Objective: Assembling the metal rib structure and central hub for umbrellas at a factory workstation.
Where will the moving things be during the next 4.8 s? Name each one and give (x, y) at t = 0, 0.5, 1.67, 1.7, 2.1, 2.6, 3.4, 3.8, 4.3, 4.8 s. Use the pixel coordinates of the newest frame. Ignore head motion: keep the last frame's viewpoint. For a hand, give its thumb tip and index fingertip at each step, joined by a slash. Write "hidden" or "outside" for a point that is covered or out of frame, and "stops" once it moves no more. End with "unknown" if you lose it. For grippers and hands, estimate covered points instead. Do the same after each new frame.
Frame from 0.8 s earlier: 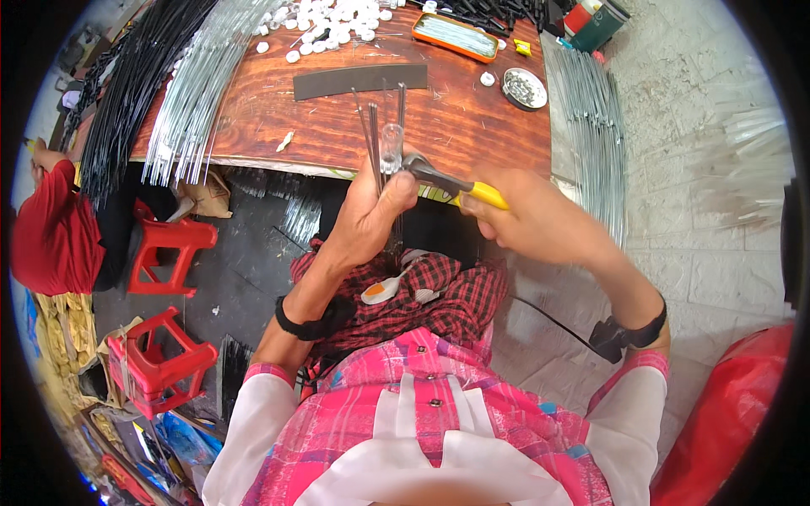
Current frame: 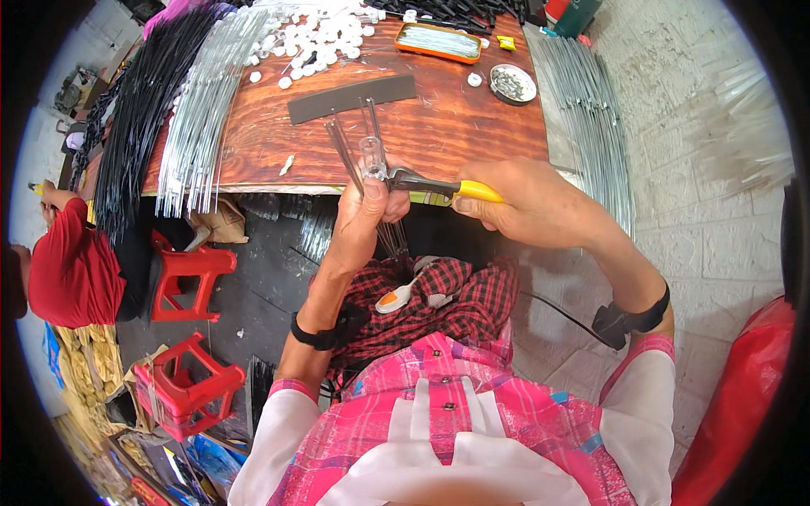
yellow-handled pliers: (451, 188) (476, 149) (496, 144) stops
silver umbrella rib assembly with hub: (377, 180) (363, 184) (344, 203) (336, 203) (417, 170) (389, 158) (220, 158) (219, 137) (221, 137) (222, 125)
left hand: (371, 176)/(408, 165) (391, 199)/(390, 163) (197, 210)/(225, 199) (200, 209)/(235, 196) (320, 295)/(335, 249) (343, 251)/(338, 207) (241, 152)/(215, 127) (241, 137)/(218, 108) (233, 147)/(218, 121) (229, 128)/(218, 117)
right hand: (464, 208)/(475, 200) (489, 171)/(495, 149) (444, 212)/(421, 177) (456, 201)/(429, 170) (509, 95)/(495, 110) (468, 68)/(442, 85) (439, 121)/(431, 128) (435, 133)/(428, 139) (430, 148)/(423, 150) (432, 149)/(425, 151)

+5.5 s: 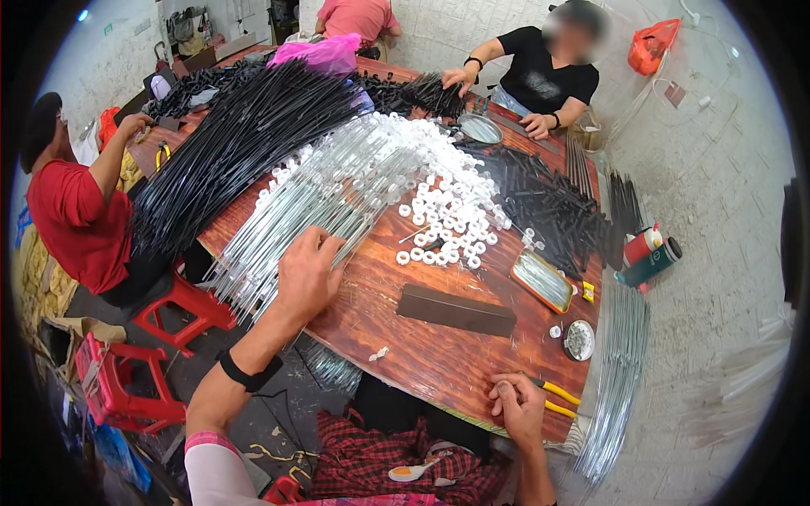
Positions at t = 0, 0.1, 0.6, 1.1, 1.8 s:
left hand: (338, 267)/(340, 242) (340, 264)/(341, 232) (342, 266)/(338, 225) (340, 267)/(330, 227) (346, 278)/(333, 233)

